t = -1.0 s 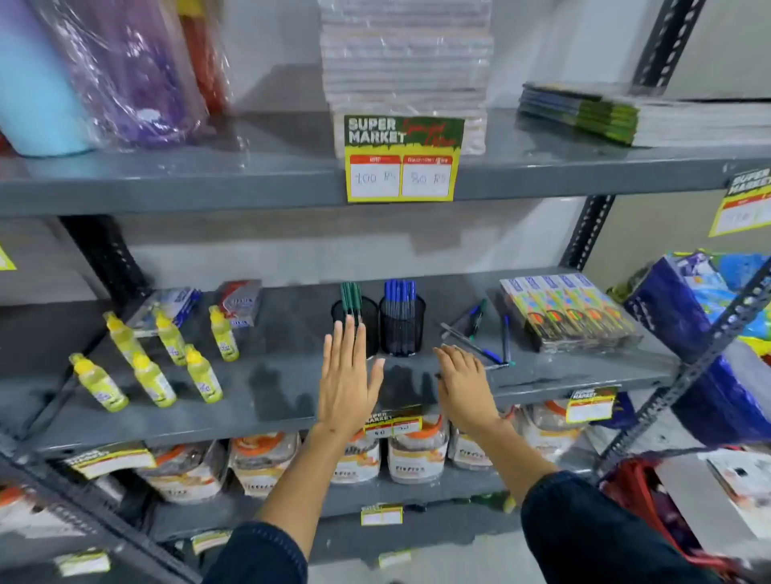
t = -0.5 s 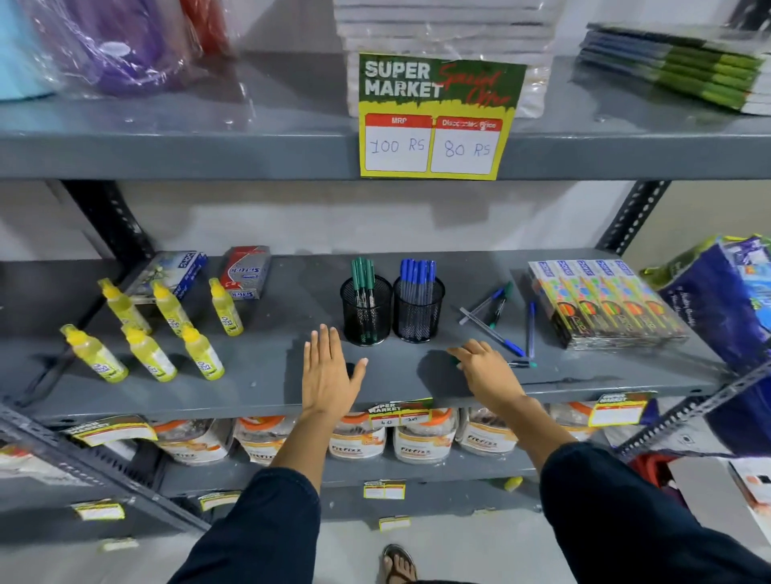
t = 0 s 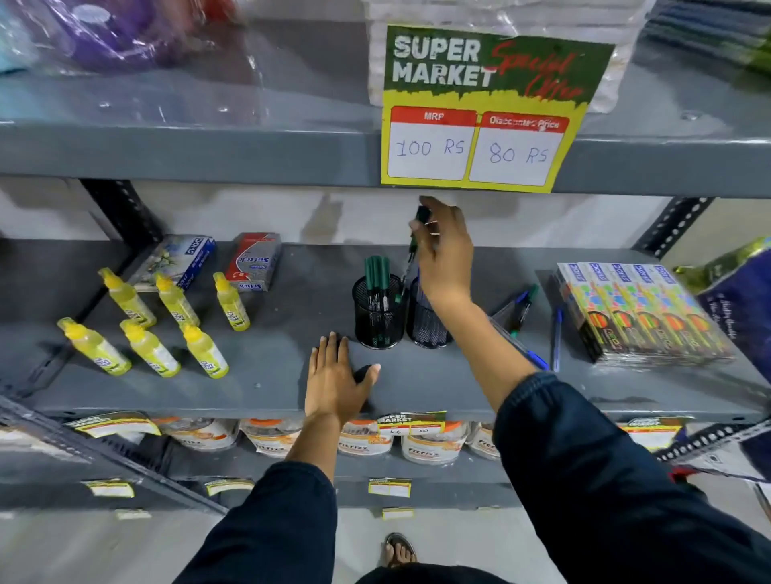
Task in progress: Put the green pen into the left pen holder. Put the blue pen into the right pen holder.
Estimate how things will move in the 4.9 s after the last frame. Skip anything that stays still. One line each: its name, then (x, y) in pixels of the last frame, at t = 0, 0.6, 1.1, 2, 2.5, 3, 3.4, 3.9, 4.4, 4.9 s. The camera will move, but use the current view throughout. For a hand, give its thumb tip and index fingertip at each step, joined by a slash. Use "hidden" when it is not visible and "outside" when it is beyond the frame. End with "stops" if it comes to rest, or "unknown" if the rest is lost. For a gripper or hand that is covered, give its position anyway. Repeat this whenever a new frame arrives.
blue pen: (518, 344) (518, 344) (509, 337) (457, 271) hidden hidden hidden hidden hidden hidden
blue pen: (507, 307) (507, 307) (507, 307) (507, 307) (516, 300) (468, 373) (496, 284) hidden hidden hidden
green pen: (523, 312) (523, 312) (523, 312) (523, 312) (523, 312) (523, 312) (523, 312) (523, 312) (519, 313) (500, 340)
right hand: (419, 219)/(420, 200) (478, 267)/(475, 245) (529, 358)/(539, 361) (460, 268)/(467, 244) (482, 320)/(489, 302) (476, 335)/(484, 330) (499, 268)/(515, 245) (460, 268)/(469, 245) (496, 324)/(502, 333) (501, 332)/(518, 314)

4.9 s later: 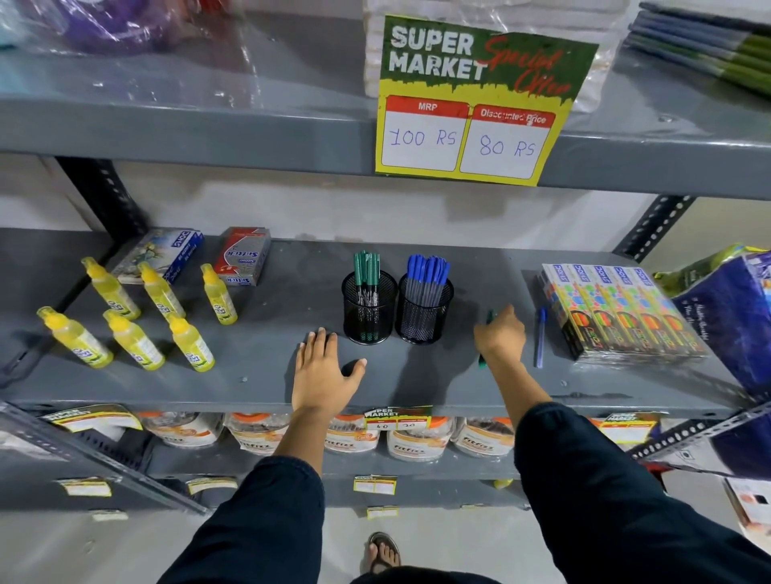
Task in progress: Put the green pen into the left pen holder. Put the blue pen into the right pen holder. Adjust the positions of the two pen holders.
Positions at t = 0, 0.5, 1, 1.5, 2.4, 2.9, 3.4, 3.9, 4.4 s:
green pen: (487, 337) (393, 249) hidden hidden hidden hidden hidden hidden hidden
blue pen: (540, 337) (540, 337) (540, 337) (520, 325) (453, 249) hidden hidden hidden hidden
black mesh holder with green pens: (369, 307) (369, 307) (369, 307) (369, 307) (369, 307) (369, 307) (371, 307) (373, 328) (376, 355)
black mesh holder with blue pens: (424, 308) (424, 308) (424, 308) (424, 308) (424, 308) (424, 308) (423, 309) (430, 341) (437, 379)
left hand: (360, 356)/(330, 330) (360, 356)/(330, 329) (360, 357)/(331, 330) (361, 357)/(332, 330) (361, 355)/(331, 329) (362, 357)/(330, 329) (388, 316)/(348, 271) (385, 339)/(362, 297) (389, 369)/(358, 319)
right hand: (488, 329)/(504, 313) (397, 251)/(401, 203) (476, 269)/(489, 246) (508, 337)/(518, 333) (460, 238)/(473, 203) (430, 265)/(448, 238) (406, 307)/(433, 276) (419, 338)/(446, 301) (427, 370)/(464, 323)

